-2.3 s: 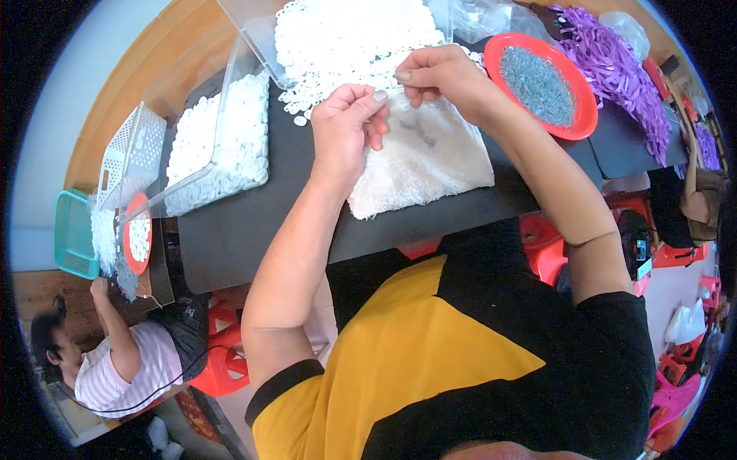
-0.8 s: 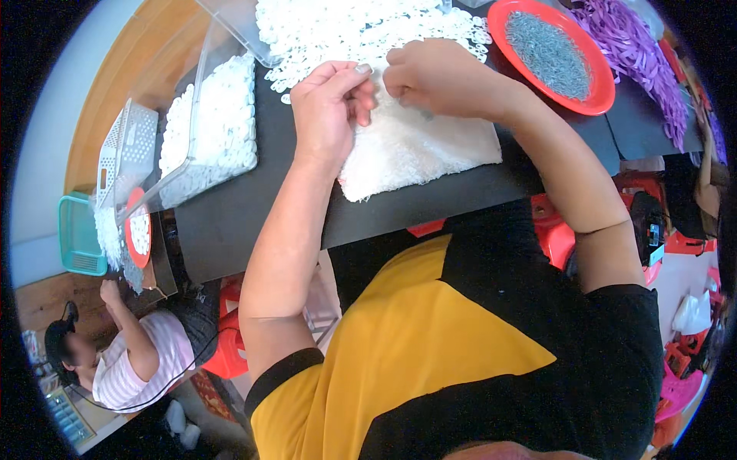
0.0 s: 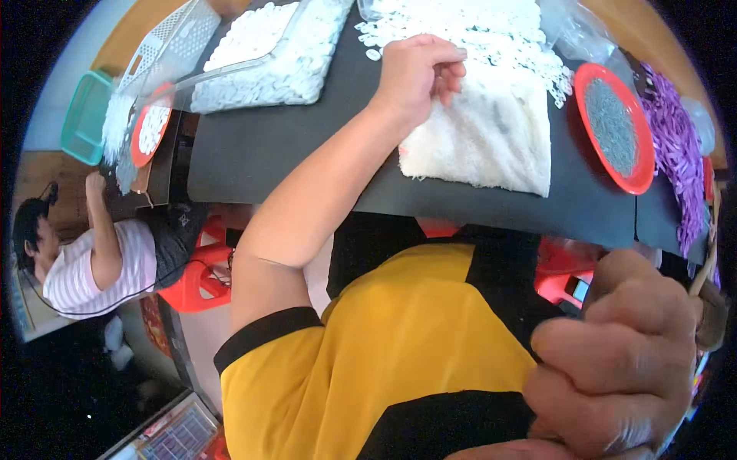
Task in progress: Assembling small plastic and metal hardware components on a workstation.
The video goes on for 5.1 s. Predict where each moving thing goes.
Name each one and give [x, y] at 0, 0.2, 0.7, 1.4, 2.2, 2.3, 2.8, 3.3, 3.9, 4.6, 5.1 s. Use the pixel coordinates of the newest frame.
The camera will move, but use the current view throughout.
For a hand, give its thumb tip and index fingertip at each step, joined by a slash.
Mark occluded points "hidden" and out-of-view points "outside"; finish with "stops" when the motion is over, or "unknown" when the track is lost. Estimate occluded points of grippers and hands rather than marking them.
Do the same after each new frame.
small white plastic disc: hidden hidden hidden [464, 56] [467, 60] [469, 60] [462, 66] [464, 65] [461, 73] [463, 80] [442, 63]
left hand: [455, 54]/[457, 60] [455, 47]/[457, 54] [453, 50]/[456, 55] [460, 58]/[461, 64] [467, 63]/[467, 66] [467, 64]/[467, 68] [463, 70]/[464, 74] [464, 69]/[464, 73] [459, 79]/[455, 85] [460, 81]/[456, 87] [451, 64]/[451, 68]
right hand: [544, 424]/[546, 415] [590, 437]/[576, 444] [492, 89]/[495, 87] [489, 80]/[488, 75] [490, 63]/[485, 62] [492, 63]/[486, 62] [478, 71]/[475, 70] [486, 76]/[477, 66] [477, 91]/[474, 77] [472, 93]/[474, 84] [550, 151]/[556, 160]

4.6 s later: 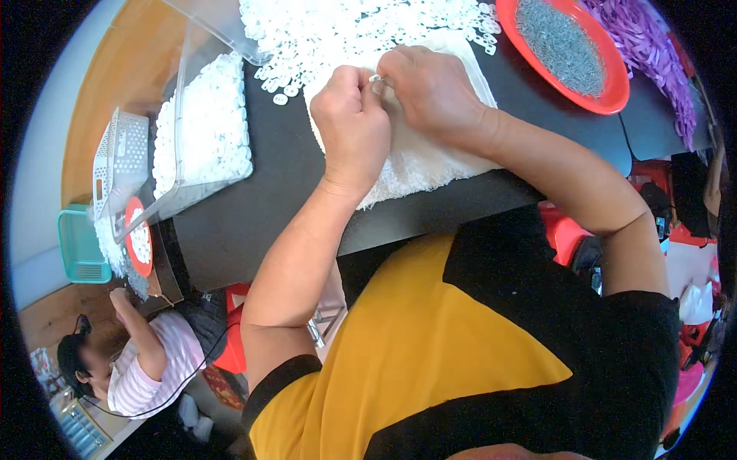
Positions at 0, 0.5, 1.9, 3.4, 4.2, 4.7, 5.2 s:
small white plastic disc: [375, 78] [344, 74] [353, 62] [342, 60] [359, 63] stops
left hand: [373, 82]/[371, 91] [354, 71]/[356, 74] [355, 62]/[356, 67] [338, 61]/[347, 63] [357, 68]/[359, 67] stops
right hand: [392, 86]/[390, 75] [485, 135]/[497, 140] [416, 49]/[405, 47] [395, 66]/[399, 59] [378, 44]/[379, 51] stops

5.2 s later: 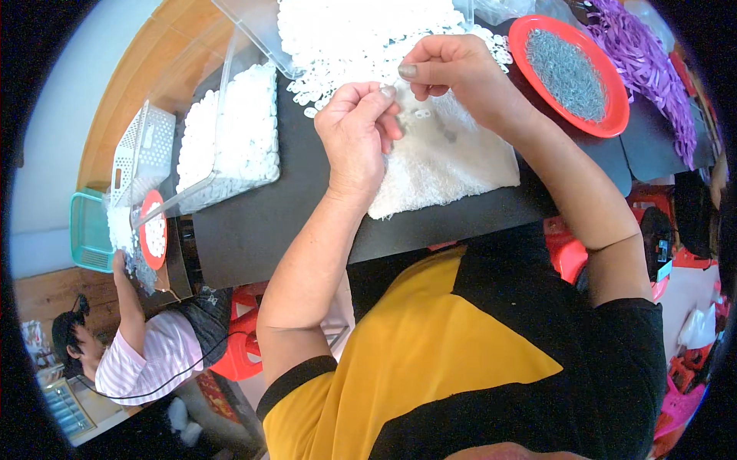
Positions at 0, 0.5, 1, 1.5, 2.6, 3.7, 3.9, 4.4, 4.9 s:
small white plastic disc: [388, 87] [394, 89] [408, 94] [405, 99] [402, 99] [405, 96] [404, 94] [393, 100] [196, 101]
left hand: [385, 90]/[388, 91] [393, 92]/[396, 96] [414, 98]/[398, 78] [418, 108]/[400, 84] [417, 110]/[398, 91] [417, 108]/[397, 89] [417, 108]/[396, 88] [410, 108]/[393, 96] [181, 105]/[167, 102]
right hand: [406, 72]/[406, 78] [405, 76]/[404, 84] [411, 75]/[423, 91] [410, 87]/[420, 103] [409, 92]/[419, 110] [413, 84]/[420, 98] [412, 86]/[418, 98] [403, 94]/[410, 106] [495, 93]/[477, 106]

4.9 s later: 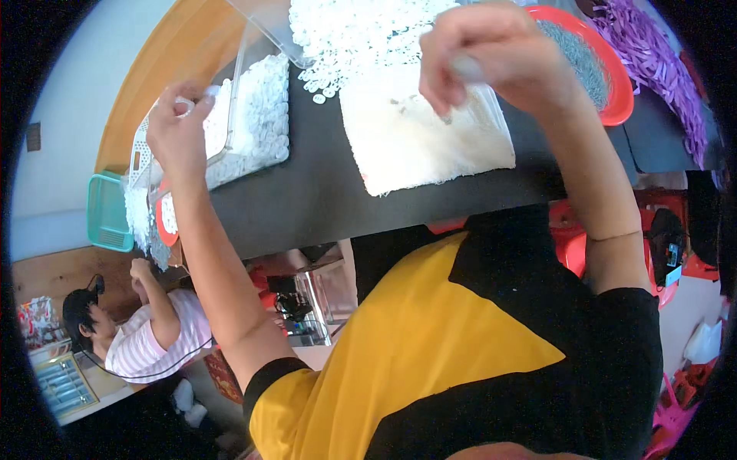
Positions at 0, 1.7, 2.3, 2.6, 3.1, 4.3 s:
left hand: [198, 94]/[185, 91] [417, 104]/[415, 97] [407, 94]/[400, 90] [400, 90]/[397, 87] [383, 73]/[396, 84] [389, 80]/[403, 89]
right hand: [459, 72]/[446, 86] [445, 441]/[417, 424] [449, 69]/[448, 70] [416, 74]/[420, 72] [409, 75]/[404, 67] [409, 85]/[400, 73]

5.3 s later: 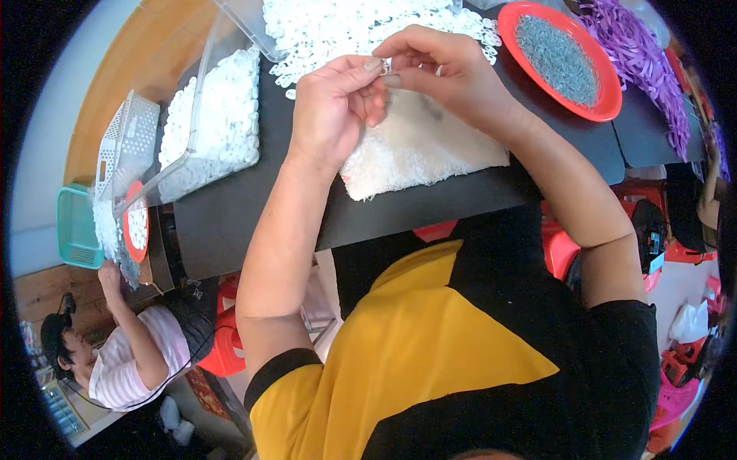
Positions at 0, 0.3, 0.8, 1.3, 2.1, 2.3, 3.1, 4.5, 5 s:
small white plastic disc: [386, 66] [386, 62] [358, 63] [359, 57] [362, 65] [368, 68] stops
left hand: [371, 62]/[380, 72] [372, 59]/[380, 72] [352, 63]/[351, 66] [354, 60]/[357, 61] [362, 67]/[360, 67] [367, 68]/[366, 69] [369, 70]/[368, 70] stops
right hand: [391, 75]/[385, 58] [393, 76]/[384, 55] [413, 71]/[409, 67] [395, 50]/[394, 44] [400, 74]/[398, 70] [408, 65]/[408, 60] [401, 57]/[406, 52] [391, 62]/[390, 61] [393, 62]/[391, 59]

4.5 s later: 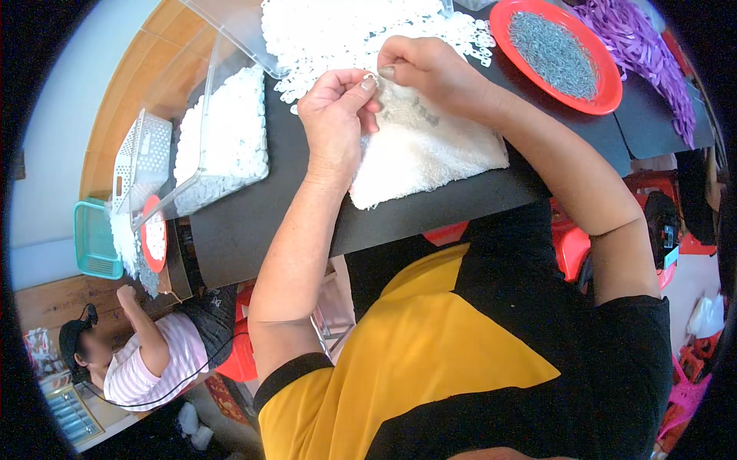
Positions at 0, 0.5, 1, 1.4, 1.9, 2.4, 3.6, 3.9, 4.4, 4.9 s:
right hand: [387, 72]/[386, 70] [389, 72]/[387, 68] [384, 74]/[386, 72] [381, 74]/[379, 72] [377, 79]/[378, 78] [392, 78]/[385, 71] [372, 46]/[368, 41] [375, 45]/[369, 40] [431, 46]/[423, 43] [418, 85]/[416, 82]

